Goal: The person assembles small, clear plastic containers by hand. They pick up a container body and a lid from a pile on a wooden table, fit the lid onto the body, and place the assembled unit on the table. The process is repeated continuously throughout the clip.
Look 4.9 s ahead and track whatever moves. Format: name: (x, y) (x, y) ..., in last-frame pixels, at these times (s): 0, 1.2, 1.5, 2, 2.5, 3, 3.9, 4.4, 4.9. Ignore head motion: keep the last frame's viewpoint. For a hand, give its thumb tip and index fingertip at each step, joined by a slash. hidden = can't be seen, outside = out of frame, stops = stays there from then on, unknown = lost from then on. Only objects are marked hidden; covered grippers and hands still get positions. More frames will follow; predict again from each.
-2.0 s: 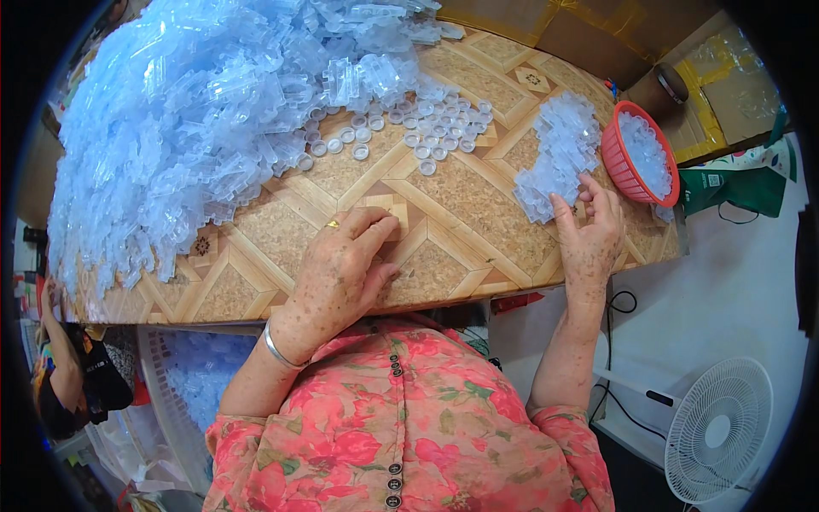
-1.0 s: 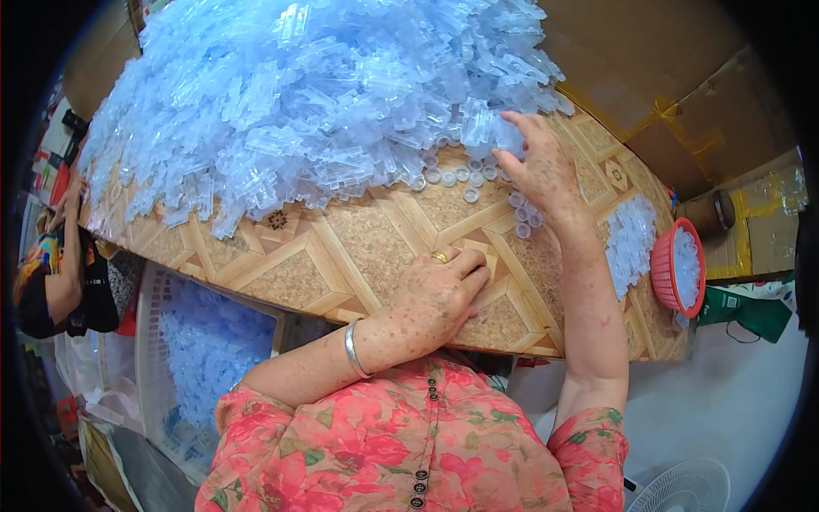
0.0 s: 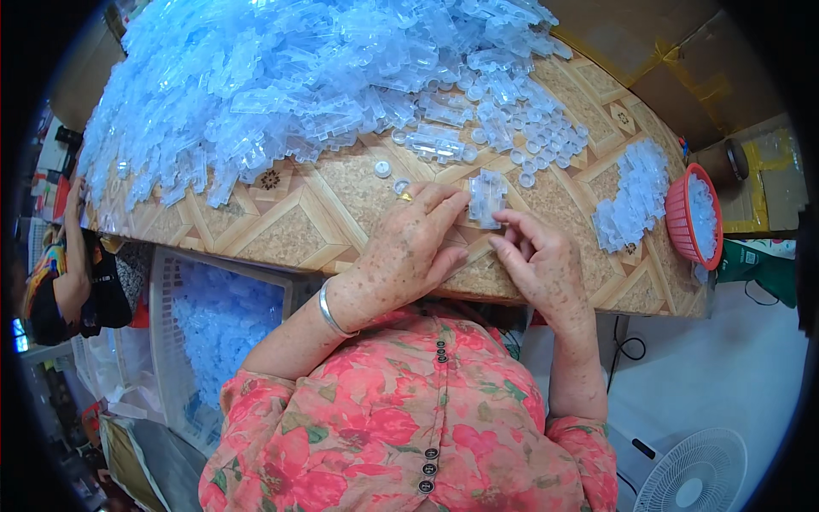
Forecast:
clear plastic container half: (486, 200) (497, 231) (511, 224) (504, 243) (513, 231) (529, 229) (533, 228) (531, 246) (532, 248)
clear plastic container half: (613, 230) (613, 230) (613, 230) (613, 230) (613, 230) (631, 233) (542, 230) (539, 248) (538, 250)
left hand: (457, 254)/(468, 195) (459, 249)/(481, 197) (470, 270)/(501, 222) (477, 253)/(486, 201) (481, 217)/(482, 216) (484, 202)/(499, 206) (504, 221)/(531, 203) (514, 236)/(537, 210) (515, 242)/(533, 214)
right hand: (498, 242)/(499, 215) (495, 253)/(516, 209) (514, 239)/(544, 196) (494, 266)/(503, 217) (614, 237)/(632, 224) (619, 243)/(631, 243) (508, 269)/(561, 230) (499, 276)/(550, 212) (496, 272)/(554, 210)

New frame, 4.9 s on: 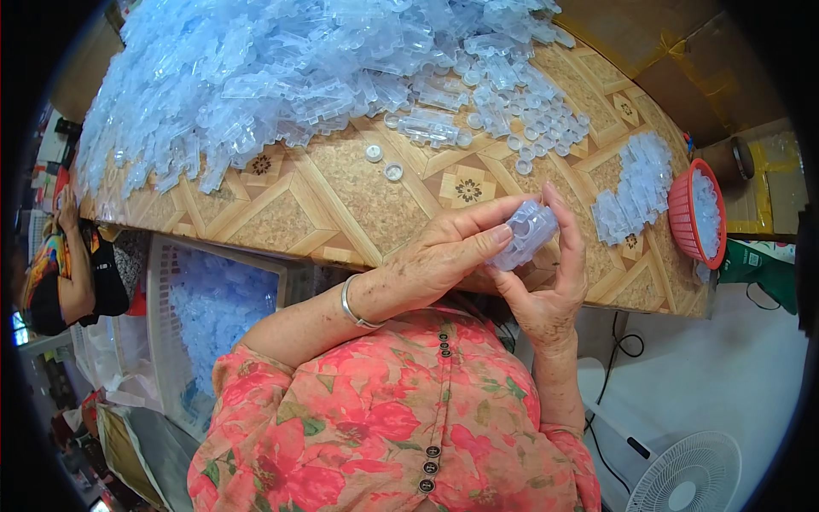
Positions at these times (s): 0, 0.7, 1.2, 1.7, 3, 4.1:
clear plastic container half: (522, 234) (521, 232) (511, 231) (498, 225) (496, 227) (501, 224)
clear plastic container half: (530, 237) (527, 235) (514, 234) (502, 228) stops
small round clear cap: (523, 166) (523, 166) (523, 166) (523, 166) (549, 217) (506, 219)
left hand: (509, 230)/(530, 202) (510, 257)/(527, 188) (491, 244)/(510, 205) (480, 235)/(491, 206) (482, 242)/(496, 201) (502, 233)/(506, 204)
right hand: (489, 262)/(551, 198) (486, 262)/(541, 202) (507, 248)/(522, 210) (502, 242)/(512, 210) (546, 230)/(554, 209) (514, 221)/(516, 211)

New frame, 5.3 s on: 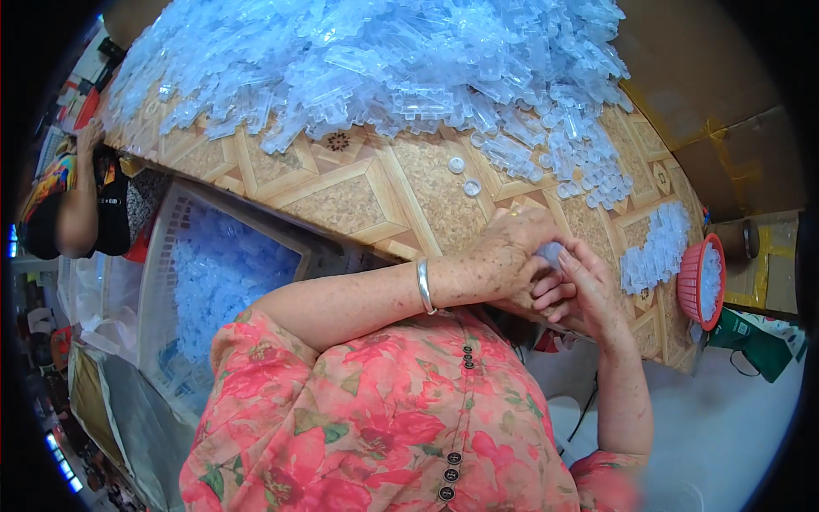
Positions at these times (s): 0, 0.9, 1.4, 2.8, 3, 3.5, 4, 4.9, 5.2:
clear plastic container half: (507, 155) (504, 158) (507, 188) (559, 270) (563, 270) (628, 272) (627, 272) (628, 270) (596, 282)
left hand: (545, 263)/(564, 239) (440, 215)/(453, 180) (461, 216)/(477, 186) (543, 279)/(556, 250) (548, 278)/(560, 252) (543, 275)/(561, 243) (504, 221)/(519, 188) (495, 215)/(514, 185) (564, 268)/(568, 248)
right hand: (561, 248)/(549, 240) (523, 185)/(519, 154) (521, 211)/(520, 178) (558, 284)/(571, 253) (552, 291)/(577, 255) (610, 289)/(637, 275) (637, 277)/(655, 272) (626, 287)/(636, 282) (599, 289)/(609, 285)

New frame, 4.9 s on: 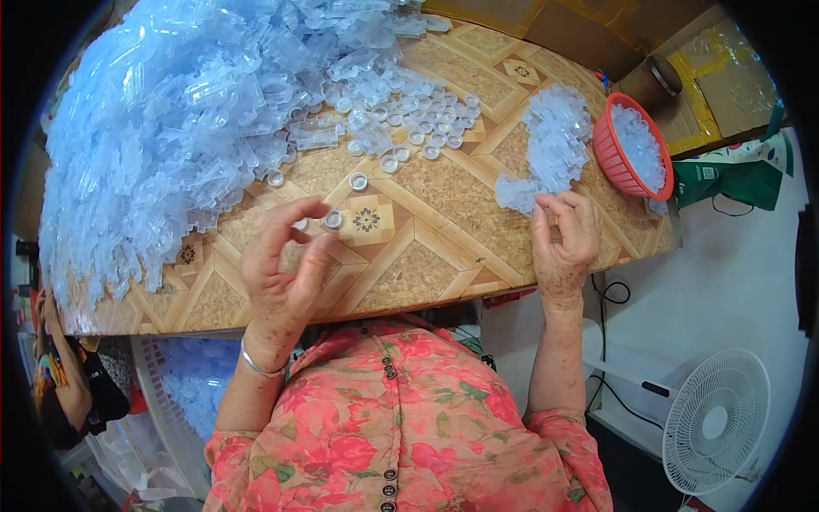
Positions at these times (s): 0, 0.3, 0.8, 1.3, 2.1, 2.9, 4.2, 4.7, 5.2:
clear plastic container half: (518, 193) (474, 234) (441, 246) (412, 233) (398, 208) (396, 218) (415, 241) stops
clear plastic container half: hidden (530, 176) (530, 176) (529, 170) (465, 195) (440, 222) (419, 244) (417, 248) (421, 252)
left hand: (322, 238)/(318, 200) (427, 242)/(434, 212) (426, 248)/(428, 218) (406, 237)/(408, 209) (358, 204)/(395, 178) (376, 232)/(394, 184) (399, 245)/(412, 199) (401, 250)/(415, 200) (403, 257)/(418, 204)
right hand: (535, 209)/(540, 199) (492, 235)/(498, 227) (523, 214)/(530, 196) (543, 188)/(561, 161) (483, 225)/(488, 200) (426, 267)/(451, 180) (401, 284)/(424, 200) (402, 285)/(424, 202) (407, 277)/(430, 210)

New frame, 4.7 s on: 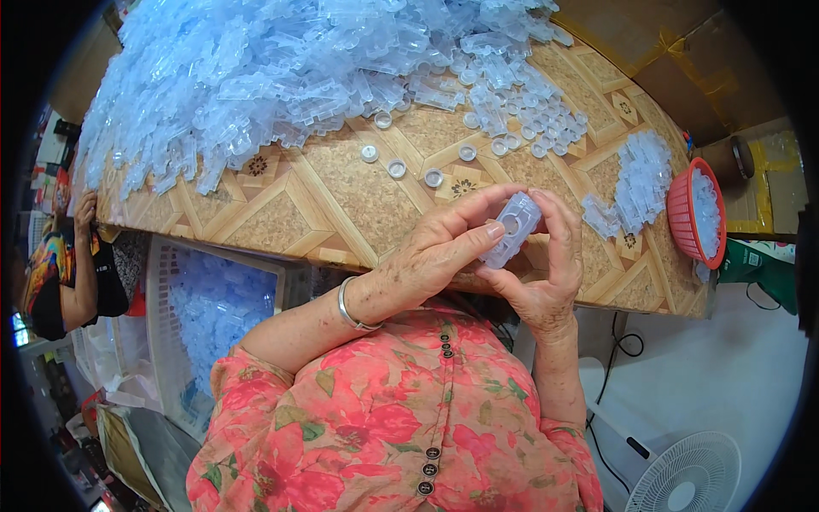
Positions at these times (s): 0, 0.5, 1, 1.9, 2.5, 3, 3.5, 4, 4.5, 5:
clear plastic container half: (508, 228) (513, 232) (510, 231) (511, 232) (513, 231) (519, 232) (521, 227) (496, 232) (492, 243) (487, 243)
clear plastic container half: (517, 233) (522, 237) (519, 236) (518, 237) (520, 236) (524, 236) (525, 231) (498, 235) (493, 247) (489, 247)
small round clear cap: (434, 179) (434, 179) (434, 179) (434, 179) (434, 179) (434, 179) (434, 179) (434, 179) (434, 179) (495, 178)
left hand: (499, 230)/(518, 189) (501, 237)/(522, 194) (498, 234)/(516, 192) (499, 239)/(519, 196) (502, 245)/(517, 188) (510, 263)/(533, 192) (510, 269)/(533, 193) (482, 248)/(499, 210) (474, 259)/(487, 227) (469, 258)/(481, 222)
right hand: (478, 265)/(533, 194) (485, 259)/(538, 203) (475, 260)/(535, 199) (476, 256)/(536, 197) (474, 255)/(538, 197) (473, 256)/(546, 204) (474, 250)/(548, 197) (494, 251)/(508, 214) (476, 193)/(469, 165) (492, 190)/(493, 172)

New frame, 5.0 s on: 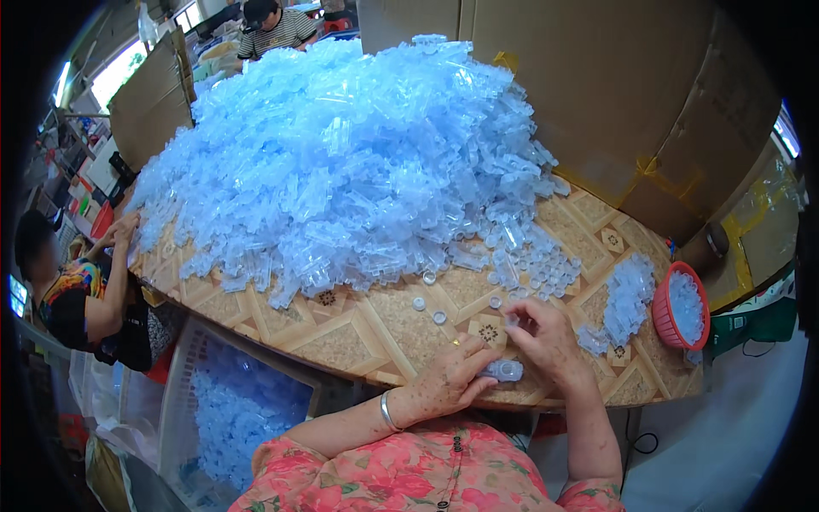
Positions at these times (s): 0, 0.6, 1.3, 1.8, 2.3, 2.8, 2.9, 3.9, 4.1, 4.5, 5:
clear plastic container half: (504, 370) (504, 362) (506, 361) (506, 359) (508, 359) (490, 352) (495, 354) (490, 365) (493, 365) (470, 348) hidden
clear plastic container half: (505, 372) (505, 364) (507, 363) (508, 361) (510, 361) (490, 354) (496, 356) (490, 366) (493, 367) (472, 351) hidden
small round clear cap: (511, 321) (534, 351) (540, 353) (515, 359) (510, 358) hidden hidden hidden hidden (479, 350) hidden
left hand: (490, 382)/(499, 355) (491, 371)/(499, 345) (501, 372)/(507, 342) (500, 371)/(506, 346) (500, 373)/(507, 345) (495, 359)/(502, 337) (501, 359)/(509, 345) (497, 365)/(519, 350) (506, 356)/(512, 343) (463, 363)/(480, 333) (235, 404)/(229, 376)
right hand: (508, 330)/(509, 315) (532, 359)/(538, 345) (541, 359)/(547, 348) (512, 370)/(519, 351) (511, 369)/(518, 350) (501, 352)/(507, 335) (504, 349)/(508, 336) (485, 347)/(476, 342) (489, 345)/(487, 354) (550, 334)/(536, 323) (558, 353)/(550, 343)

